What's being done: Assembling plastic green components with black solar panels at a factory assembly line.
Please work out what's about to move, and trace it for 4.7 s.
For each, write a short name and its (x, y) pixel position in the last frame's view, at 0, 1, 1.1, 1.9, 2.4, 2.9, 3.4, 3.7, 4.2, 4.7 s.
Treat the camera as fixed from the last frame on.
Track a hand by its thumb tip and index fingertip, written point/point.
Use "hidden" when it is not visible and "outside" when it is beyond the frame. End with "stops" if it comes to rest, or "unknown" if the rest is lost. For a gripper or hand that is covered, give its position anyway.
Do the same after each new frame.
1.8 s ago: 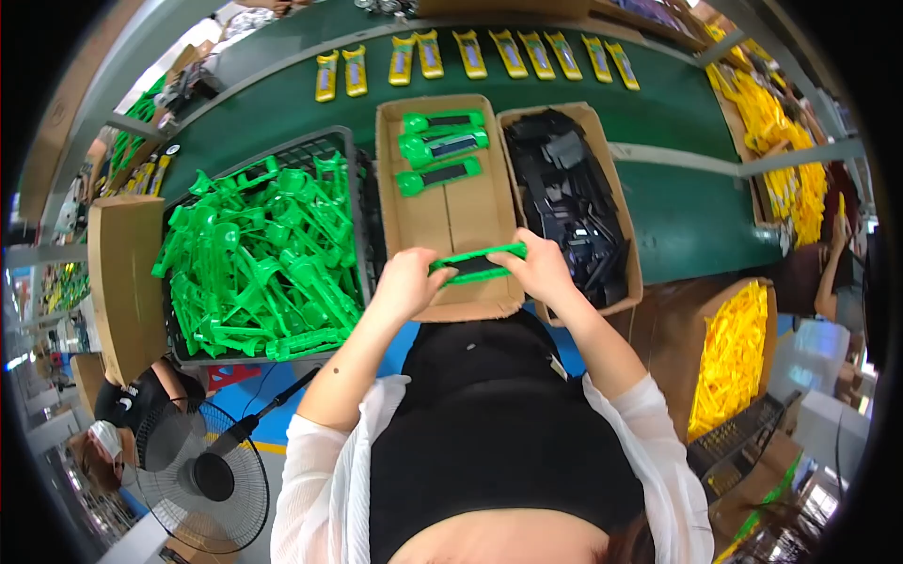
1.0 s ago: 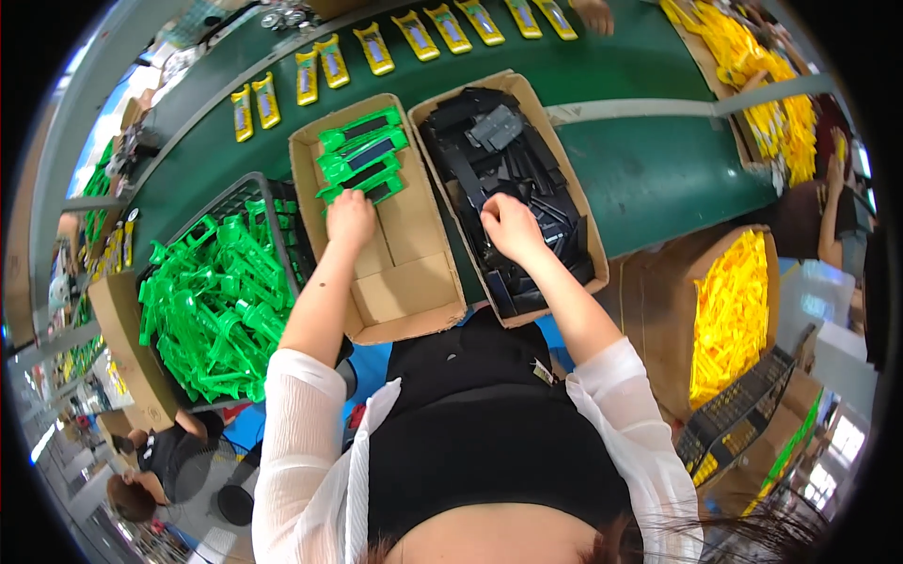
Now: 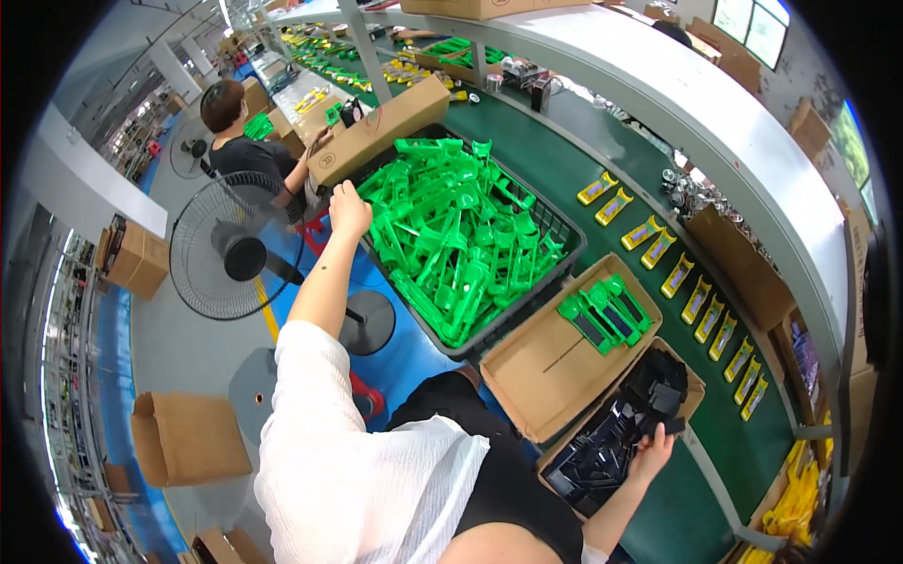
empty shallow cardboard box: (378, 131) (533, 235) (618, 351) (674, 496) stops
black solar panel: (667, 427) (576, 432) (538, 450) (613, 504) (607, 457) (547, 375) (578, 356) (628, 373) (608, 360) (566, 365)
green plastic housing: hidden hidden hidden hidden hidden hidden (552, 331) (554, 357) (539, 378) (544, 326)
left hand: (366, 200)/(355, 184) (411, 198)/(412, 187) (526, 303)/(521, 297) (542, 483)/(554, 481) (541, 424)/(548, 419) (487, 247)/(483, 242) (504, 276)/(497, 305) (521, 299)/(511, 324) (511, 326)/(524, 321) (522, 316)/(530, 315)
right hand: (662, 425)/(664, 422) (561, 429)/(562, 432) (530, 457)/(533, 462) (609, 519)/(614, 523) (603, 453)/(605, 454) (534, 380)/(535, 384) (576, 352)/(573, 347) (625, 371)/(616, 375) (602, 372)/(603, 369) (580, 370)/(578, 381)

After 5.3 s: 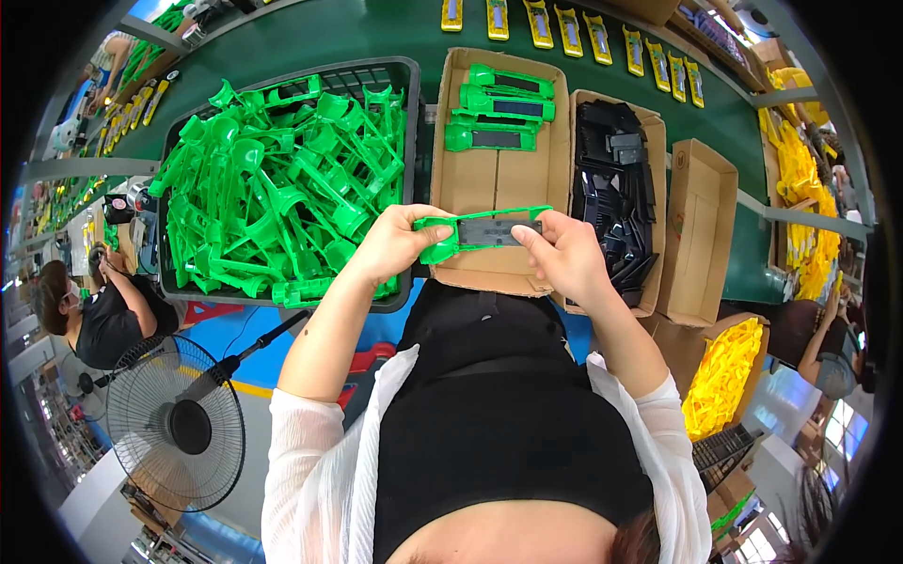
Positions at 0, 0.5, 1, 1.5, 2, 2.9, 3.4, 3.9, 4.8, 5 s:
black solar panel: (494, 231) (500, 212) (506, 235) (518, 237) (535, 232) (499, 152) stops
green plastic housing: (481, 233) (491, 218) (496, 238) (512, 237) (531, 230) (493, 151) stops
black solar panel: hidden hidden hidden hidden hidden hidden (632, 174) (583, 194) (540, 201) (533, 198)
green plastic housing: hidden hidden hidden hidden hidden hidden hidden (356, 91) (494, 144) (516, 196)
left hand: (451, 231)/(456, 224) (456, 227)/(463, 218) (463, 233)/(471, 228) (495, 235)/(485, 229) (531, 231)/(518, 225) (490, 167)/(484, 134) (374, 130)/(372, 105) (297, 110)/(299, 103) (455, 178)/(465, 163) (471, 197)/(479, 185)
right hand: (520, 230)/(537, 246) (513, 213)/(535, 202) (526, 237)/(544, 243) (541, 235)/(566, 246) (547, 224)/(556, 224) (627, 159)/(631, 136) (631, 169)/(640, 178) (585, 210)/(585, 203) (562, 197)/(558, 208) (554, 199)/(551, 209)

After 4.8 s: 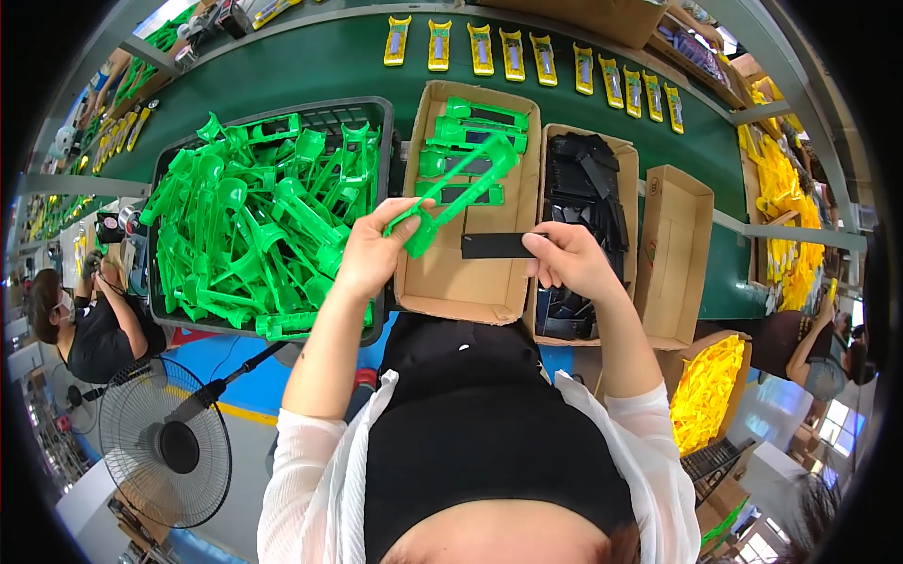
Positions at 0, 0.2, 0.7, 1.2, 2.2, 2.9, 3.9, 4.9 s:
black solar panel: (499, 245) (494, 244) (487, 242) (489, 259) (474, 196) (465, 199) stops
green plastic housing: (454, 193) (477, 242) (476, 248) (484, 259) (468, 197) (459, 197) stops
black solar panel: hidden hidden hidden hidden (598, 193) (499, 243) (497, 254) (574, 291)
green plastic housing: hidden hidden hidden hidden hidden hidden (459, 247) (535, 224)
left hand: (423, 221)/(433, 206) (438, 239)/(447, 227) (446, 248)/(452, 239) (477, 264)/(454, 257) (442, 209)/(442, 195) (342, 169)/(337, 166) (427, 251)/(429, 225) (522, 259)/(518, 253)
right hand: (524, 238)/(522, 248) (517, 240)/(515, 249) (507, 244)/(533, 245) (498, 254)/(519, 255) (592, 201)/(599, 209) (503, 257)/(508, 256) (506, 270)/(508, 257) (573, 306)/(561, 308)

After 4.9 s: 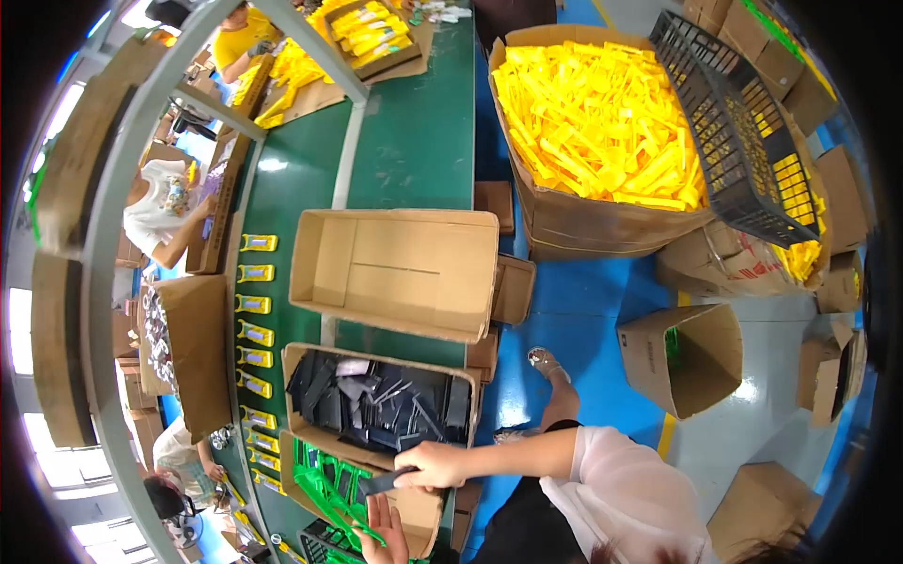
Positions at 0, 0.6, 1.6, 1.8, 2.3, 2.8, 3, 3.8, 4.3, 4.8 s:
black solar panel: (387, 481) (411, 500) (377, 561) (375, 552) (373, 534) (378, 522) (381, 516) (404, 499) (388, 475) (376, 495)
green plastic housing: (339, 505) (366, 486) outside (377, 559) (381, 539) (384, 528) (387, 520) (404, 504) (389, 477) (376, 496)
left hand: (361, 523)/(370, 503) (392, 510)/(370, 507) outside outside (376, 558)/(376, 549) (378, 547)/(379, 539) (383, 542)/(383, 532) (399, 502)/(394, 510) (382, 478)/(379, 483) outside/(362, 559)
right hand: (399, 484)/(409, 483) (422, 509)/(429, 506) (370, 560)/(382, 552) (368, 553)/(378, 544) (369, 528)/(378, 516) (374, 517)/(383, 502) (380, 509)/(376, 486) (404, 508)/(409, 479) (366, 341)/(369, 331) (373, 353)/(364, 331)

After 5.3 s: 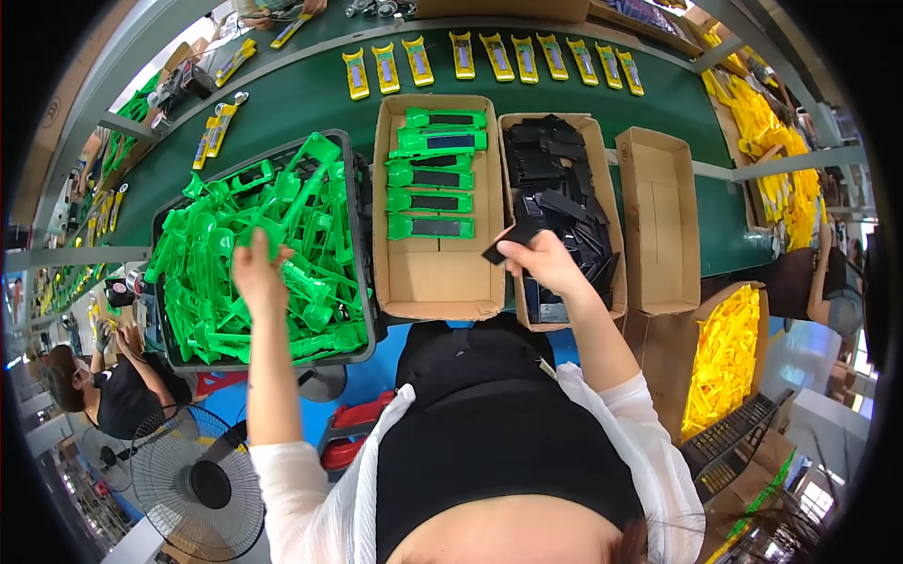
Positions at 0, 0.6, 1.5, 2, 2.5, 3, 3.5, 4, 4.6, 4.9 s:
black solar panel: (512, 240) (461, 251) (455, 259) (462, 248) (463, 248) (469, 270) (491, 279) (453, 240) (446, 249) (453, 263)
green plastic housing: (289, 195) (428, 214) (442, 265) (452, 255) (456, 256) (462, 274) (485, 282) (449, 244) (442, 252) (448, 257)
left hand: (267, 234)/(266, 237) (402, 255)/(421, 242) (417, 270)/(423, 262) (424, 261)/(429, 254) (423, 267)/(426, 258) (440, 279)/(438, 274) (479, 288)/(465, 282) (440, 314)/(442, 284) (445, 265)/(434, 258) (290, 259)/(292, 234)
right hand: (502, 244)/(500, 249) (467, 259)/(473, 259) (476, 253)/(482, 256) (473, 238)/(491, 241) (477, 253)/(487, 244) (489, 260)/(507, 261) (484, 292)/(507, 266) (552, 219)/(564, 208) (477, 243)/(467, 233) (456, 254)/(448, 241)

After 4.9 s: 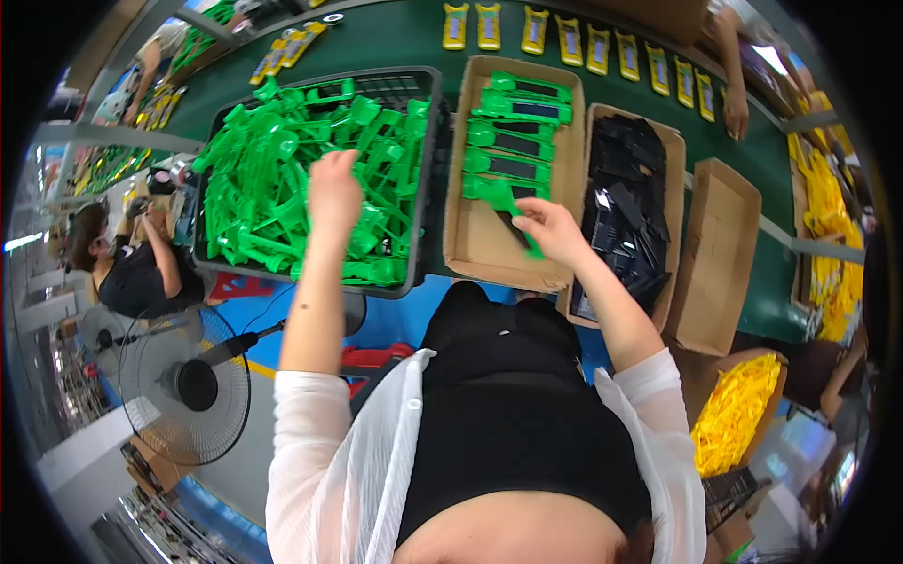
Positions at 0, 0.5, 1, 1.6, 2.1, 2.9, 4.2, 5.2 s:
black solar panel: (514, 226) (535, 251) (528, 201) stops
green plastic housing: (511, 219) (528, 238) (522, 201) stops
green plastic housing: hidden (366, 212) (342, 141) (512, 190) (527, 199) (506, 172) (514, 239) (520, 229)
black solar panel: hidden hidden hidden (651, 201) (655, 233) (546, 218) (530, 236) (528, 230)
left hand: (350, 176)/(359, 153) (375, 247)/(377, 204) (334, 198)/(330, 159) (474, 224)/(466, 274) (487, 227)/(504, 257) (475, 201)/(490, 190) (492, 235)/(497, 231) (521, 230)/(527, 191)
right hand: (518, 219)/(513, 205) (544, 225)/(519, 211) (518, 216)/(514, 206) (649, 218)/(658, 213) (644, 232)/(663, 225) (561, 229)/(562, 237) (547, 236)/(571, 235) (624, 220)/(639, 220)

